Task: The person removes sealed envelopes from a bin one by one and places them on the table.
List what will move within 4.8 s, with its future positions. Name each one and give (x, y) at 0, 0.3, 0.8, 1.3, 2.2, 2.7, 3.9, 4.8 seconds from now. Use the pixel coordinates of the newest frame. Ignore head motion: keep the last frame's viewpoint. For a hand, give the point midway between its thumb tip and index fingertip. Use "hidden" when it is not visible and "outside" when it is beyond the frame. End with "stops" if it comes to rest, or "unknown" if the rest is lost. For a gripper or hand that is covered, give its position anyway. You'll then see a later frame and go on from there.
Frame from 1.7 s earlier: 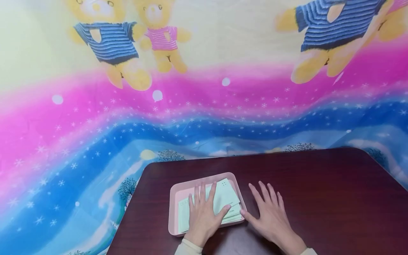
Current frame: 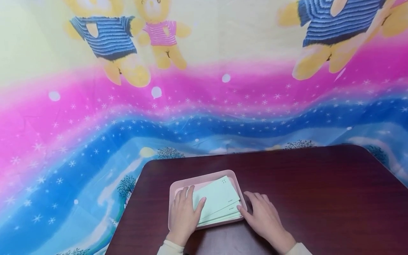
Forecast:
left hand: (200, 192) (187, 192) (173, 197) (171, 201) (172, 198) (172, 198) (188, 193) (199, 198)
right hand: (244, 200) (243, 197) (245, 196) (244, 197) (246, 210) (249, 216) (230, 195) (219, 196)

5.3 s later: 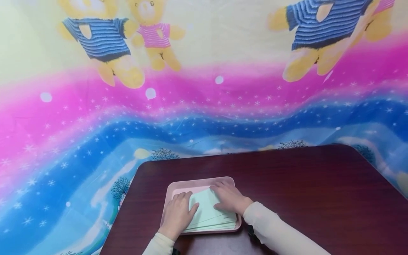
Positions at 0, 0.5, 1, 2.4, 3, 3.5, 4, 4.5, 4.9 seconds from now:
pale green envelope: (202, 207) (203, 206) (202, 206) (217, 189) (229, 186) (242, 185) (255, 185) (272, 186) (280, 186)
left hand: (196, 200) (195, 200) (193, 198) (199, 195) (206, 194) (213, 196) (221, 197) (229, 199) (234, 199)
right hand: (214, 198) (216, 194) (217, 188) (233, 177) (246, 176) (261, 177) (275, 177) (291, 178) (300, 178)

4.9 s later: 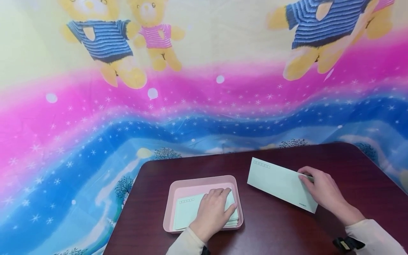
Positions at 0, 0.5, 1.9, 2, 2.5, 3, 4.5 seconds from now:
pale green envelope: (281, 184) (290, 185) (317, 185) (318, 184) (323, 182) (325, 177) (333, 173)
left hand: (235, 197) (239, 197) (251, 201) (251, 201) (257, 203) (262, 206) (261, 207)
right hand: (302, 176) (309, 177) (335, 175) (336, 174) (341, 171) (341, 166) (336, 172)

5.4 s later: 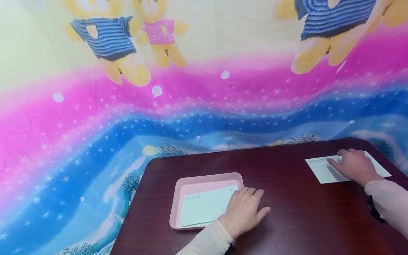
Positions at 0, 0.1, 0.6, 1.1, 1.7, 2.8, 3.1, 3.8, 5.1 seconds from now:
left hand: (268, 201) (268, 200) (262, 191) (251, 188) (239, 191) (218, 198) (214, 198) unknown
right hand: (338, 159) (335, 158) (317, 161) (299, 167) (286, 178) (259, 196) (252, 199) (236, 201) (229, 197)

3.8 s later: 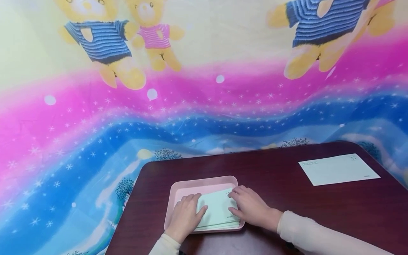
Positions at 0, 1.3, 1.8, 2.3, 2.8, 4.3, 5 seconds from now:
pale green envelope: (207, 208) (207, 208) (208, 209) (208, 207) (211, 198) (226, 189) (235, 187)
right hand: (232, 204) (225, 200) (228, 195) (228, 192) (229, 184) (245, 176) (255, 173)

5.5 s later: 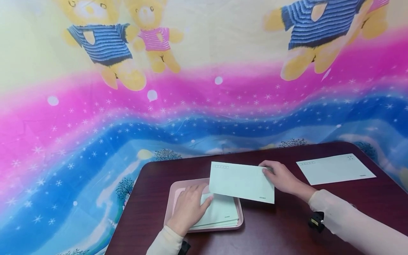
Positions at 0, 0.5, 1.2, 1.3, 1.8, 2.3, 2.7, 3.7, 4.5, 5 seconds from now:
pale green envelope: (242, 182) (250, 179) (258, 175) (260, 175) (267, 174) (271, 178) (271, 178) (270, 176) stops
left hand: (211, 191) (215, 191) (222, 193) (222, 193) (225, 195) (227, 196) (228, 196) (235, 193) (240, 195) (239, 195)
right hand: (263, 170) (272, 167) (280, 164) (281, 164) (289, 163) (292, 166) (291, 167) (288, 165) stops

